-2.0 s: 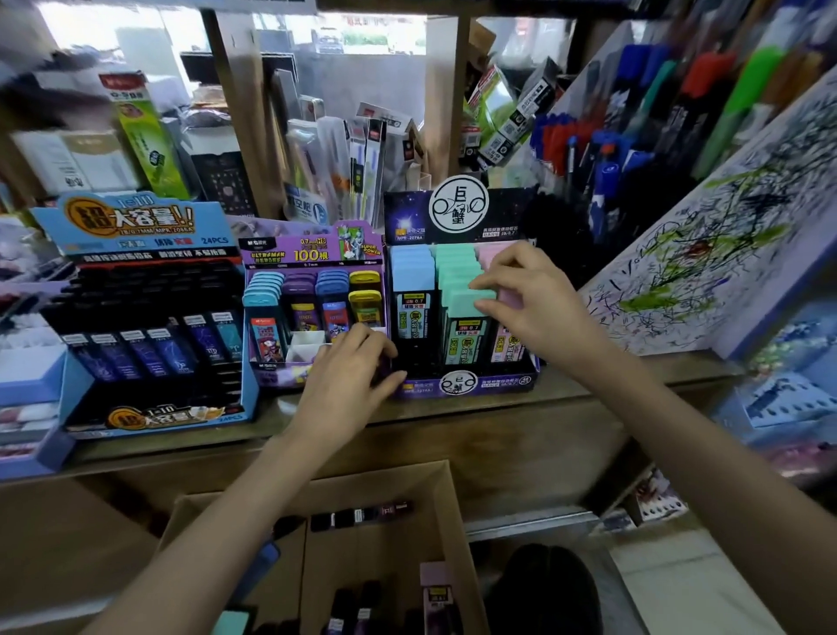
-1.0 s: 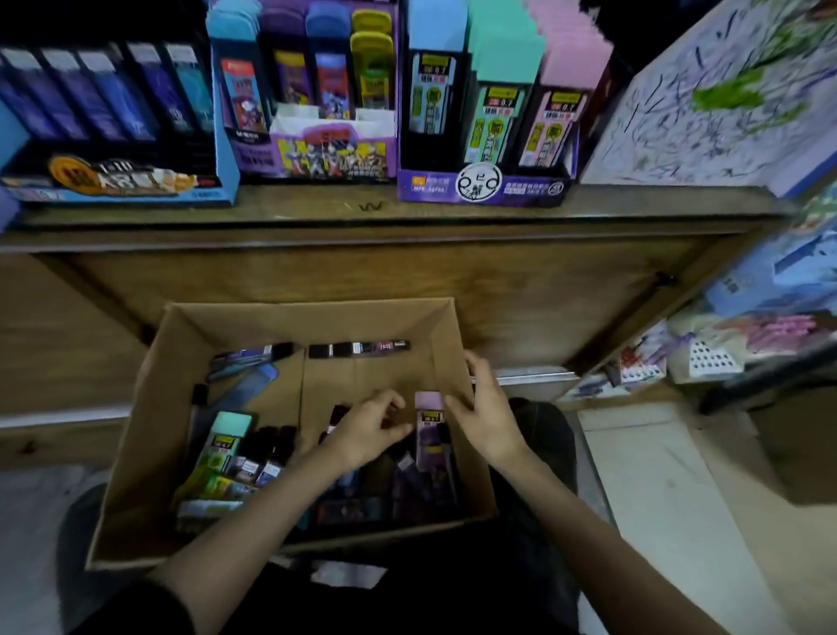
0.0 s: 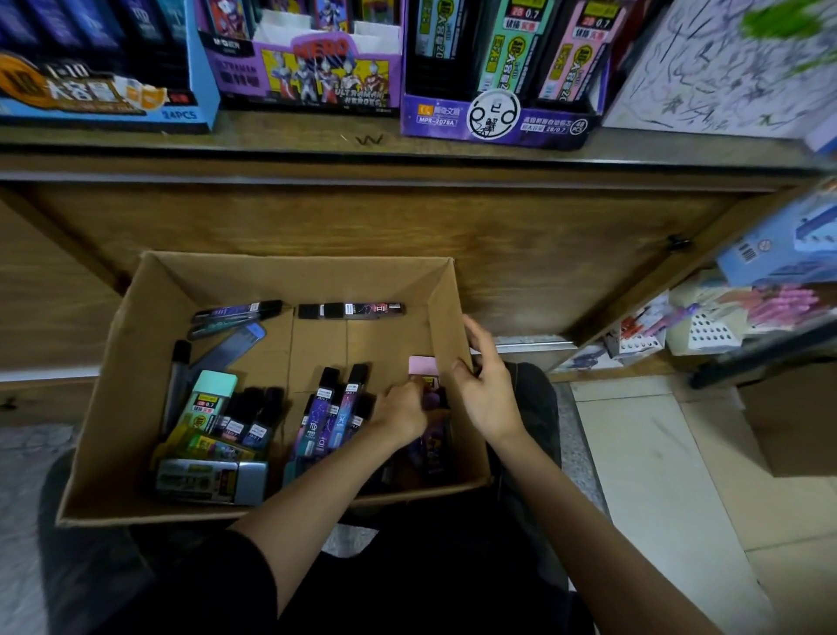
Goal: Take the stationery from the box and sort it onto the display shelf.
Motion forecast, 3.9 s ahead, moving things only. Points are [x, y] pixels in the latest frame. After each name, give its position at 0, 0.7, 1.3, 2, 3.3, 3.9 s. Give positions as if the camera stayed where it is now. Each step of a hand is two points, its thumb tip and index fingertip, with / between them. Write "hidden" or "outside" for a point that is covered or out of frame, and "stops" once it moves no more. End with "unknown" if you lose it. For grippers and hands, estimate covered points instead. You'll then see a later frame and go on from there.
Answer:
purple cartoon lead case: hidden [406, 438] [380, 449] [403, 397] [348, 268] [296, 114]
slim indigo lead case: hidden hidden hidden hidden [309, 217] outside
slim pink-blue lead case: hidden hidden hidden hidden [294, 257] [209, 57]
left hand: [449, 407]/[435, 397] [402, 437]/[391, 421] [356, 445]/[360, 425] [359, 410]/[316, 375] [340, 245]/[346, 250] [258, 41]/[282, 98]
right hand: [451, 360]/[459, 316] [459, 357]/[463, 319] [392, 467]/[386, 443] [390, 398]/[392, 397] [340, 259]/[325, 248] [311, 46]/[304, 96]

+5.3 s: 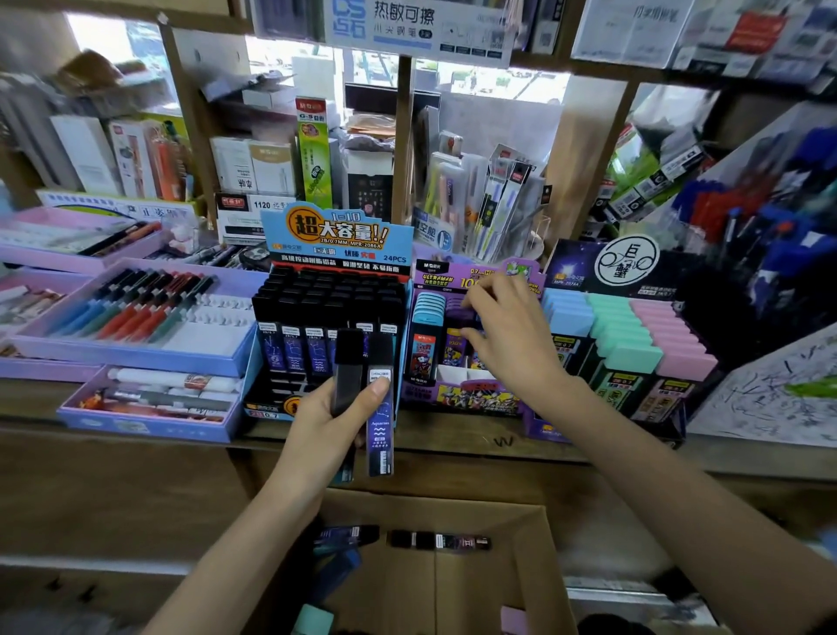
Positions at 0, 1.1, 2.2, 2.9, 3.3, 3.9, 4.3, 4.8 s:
slim indigo lead case: [381, 406] [374, 322] [363, 350] stops
slim pink-blue lead case: [347, 386] [285, 417] [325, 372] [402, 314] [387, 345] [387, 351] hidden hidden
slim purple-teal lead case: hidden hidden [291, 414] [306, 422] [297, 423] [294, 430] [260, 401] [266, 333]
left hand: [387, 383]/[383, 411] [272, 379]/[310, 388] [330, 392]/[327, 367] [303, 369]/[313, 388] [297, 370]/[313, 387] [298, 367]/[314, 374] [262, 354]/[266, 359] [237, 397]/[227, 387]
right hand: [464, 326]/[471, 302] [384, 287]/[390, 285] [367, 311]/[385, 322] [412, 279]/[411, 269] [381, 315]/[380, 299] [388, 314]/[389, 297] [279, 351]/[278, 349] [277, 298]/[277, 295]

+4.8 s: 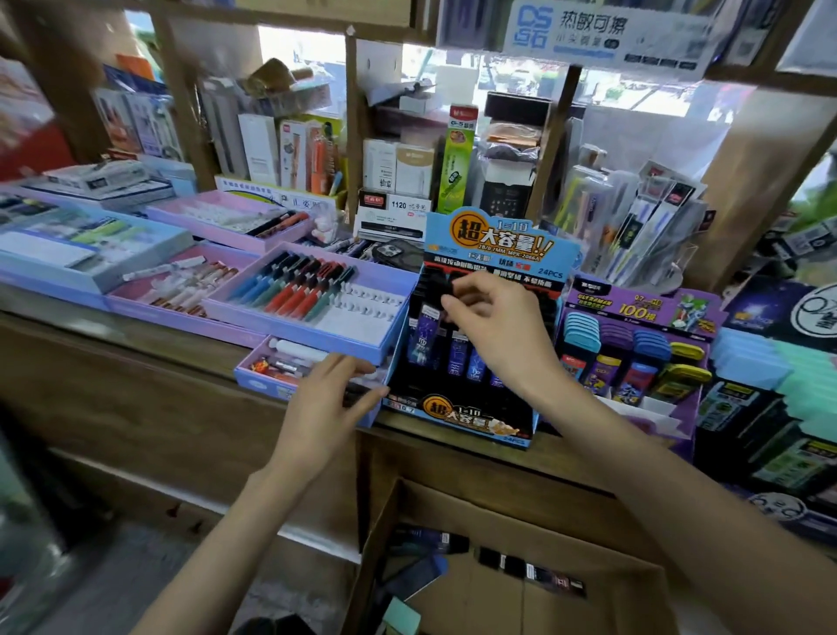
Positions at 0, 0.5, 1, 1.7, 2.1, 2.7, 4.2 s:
slim purple-teal lead case: [425, 330] [413, 339] stops
blue-capped wide lead case: hidden hidden hidden outside outside outside [481, 607]
left hand: [382, 385]/[372, 374] [395, 394]/[384, 377] [394, 395]/[385, 377] [428, 529]/[428, 506] outside outside [506, 588]/[495, 571]
right hand: [442, 298]/[444, 295] [433, 303]/[430, 303] [432, 319]/[429, 314] [507, 476]/[495, 461] outside outside [558, 591]/[560, 573]

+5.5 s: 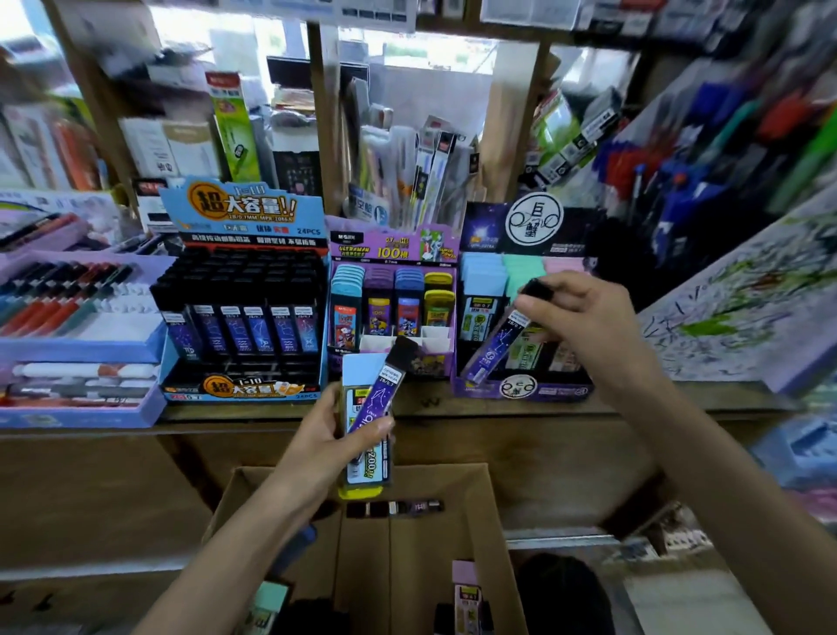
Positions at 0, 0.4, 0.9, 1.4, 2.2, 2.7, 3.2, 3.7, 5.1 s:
slim blue-violet lead case: [505, 335] [379, 304] [201, 310] [210, 316] [208, 333] stops
slim purple constellation lead case: [379, 393] [277, 374] [127, 413] [114, 417] [124, 409] [212, 395] [342, 350] [249, 315] [274, 341]
blue-capped wide lead case: [365, 422] [267, 406] [119, 451] [110, 455] [120, 446] [204, 431] [287, 401] [182, 424] [278, 399]
yellow cartoon lead case: [361, 492] [272, 476] [127, 522] [115, 526] [126, 518] [200, 507] [284, 474] [189, 497] [264, 478]
left hand: [389, 426]/[372, 383] [285, 407]/[276, 368] [132, 445]/[128, 407] [111, 450]/[110, 410] [127, 445]/[126, 405] [207, 423]/[214, 386] [274, 379]/[289, 358] [162, 406]/[179, 380] [265, 374]/[281, 356]
right hand: [513, 303]/[519, 295] [376, 271]/[382, 265] [182, 279]/[183, 269] [185, 287]/[191, 273] [188, 291]/[206, 283] [208, 375]/[223, 380] [345, 327]/[348, 326] [245, 293]/[252, 296] [290, 360]/[291, 351]

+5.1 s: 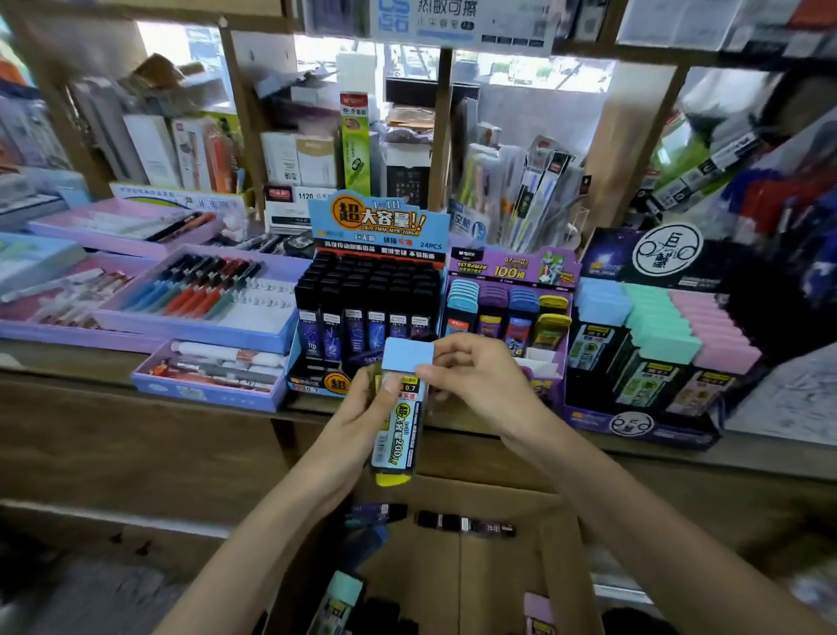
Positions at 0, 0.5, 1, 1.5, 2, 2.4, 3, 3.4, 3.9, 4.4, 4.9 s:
slim purple constellation lead case: [375, 330] [375, 330] [375, 330] [375, 330] [375, 330] [375, 330] [380, 342] [350, 335] stops
blue-capped wide lead case: [400, 405] [585, 324] [598, 331] [597, 338] [597, 346] stops
yellow cartoon lead case: [391, 479] [457, 407] [466, 407] [465, 407] [460, 406] [377, 414] [298, 433] [294, 430] [313, 408] [421, 402] [515, 376]
yellow cartoon lead case: hidden hidden hidden hidden hidden hidden hidden hidden hidden [411, 384] [471, 370]
left hand: [398, 380]/[410, 364] [462, 365]/[476, 361] [473, 368]/[485, 361] [475, 369]/[485, 362] [470, 370]/[481, 362] [384, 378]/[396, 372] [304, 394]/[318, 387] [299, 392]/[316, 380] [304, 367]/[323, 356] [393, 418]/[384, 396] [504, 376]/[516, 375]
right hand: [415, 368]/[417, 360] [607, 303]/[622, 293] [605, 315]/[610, 298] [607, 317]/[608, 299] [611, 328]/[613, 294] [460, 350]/[458, 341] [399, 319]/[401, 301] [352, 300]/[354, 293] [324, 445]/[323, 433] [461, 390]/[459, 378] [526, 345]/[521, 324]

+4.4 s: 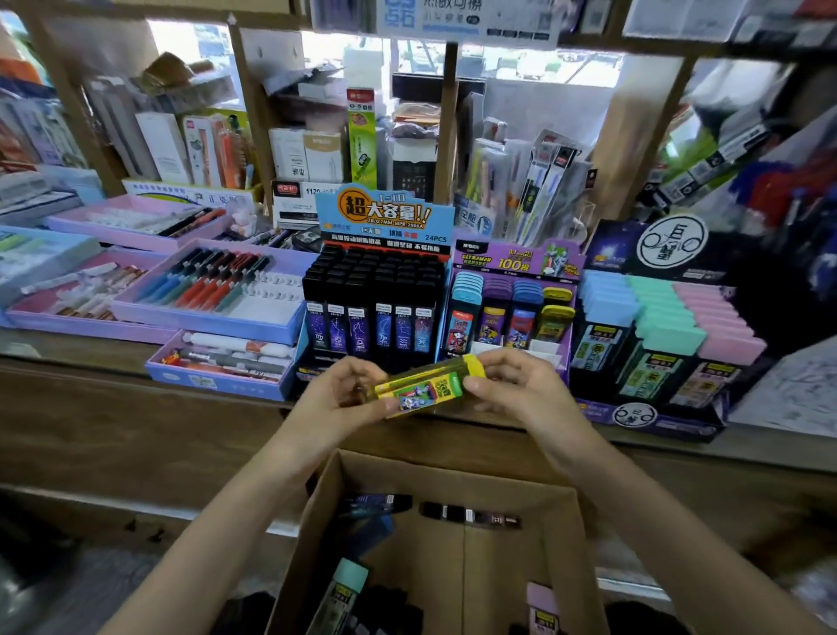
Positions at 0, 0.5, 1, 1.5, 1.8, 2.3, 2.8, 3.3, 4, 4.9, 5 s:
yellow cartoon lead case: [425, 390] [517, 365] [582, 287] [567, 297] [561, 306] [572, 320] hidden hidden hidden hidden hidden
yellow cartoon lead case: [416, 376] [477, 361] [465, 371] [479, 367] [480, 367] [519, 338] [546, 315] [544, 320] [558, 314] stops
mint-capped wide lead case: [339, 597] [339, 597] [339, 597] [339, 597] [339, 597] [339, 597] [339, 597] [339, 597] [347, 581] [380, 599] [378, 597]
bunch of slim dark lead cases: hidden hidden hidden hidden hidden hidden hidden [400, 629] [400, 629] outside outside
left hand: [397, 406]/[389, 384] [506, 365]/[519, 365] [491, 354]/[495, 359] [504, 355]/[511, 355] [511, 354]/[513, 353] [551, 328]/[556, 318] [497, 382]/[497, 351] [486, 406]/[491, 375] outside/[345, 569] outside/[348, 588] outside/[346, 589]
right hand: [464, 379]/[462, 367] [528, 335]/[523, 314] [590, 265]/[581, 254] [568, 273]/[575, 259] [559, 284]/[565, 271] [555, 293]/[552, 289] [569, 280]/[565, 275] [557, 302]/[554, 274] [477, 606]/[469, 587] [396, 632]/[413, 634] [393, 633]/outside

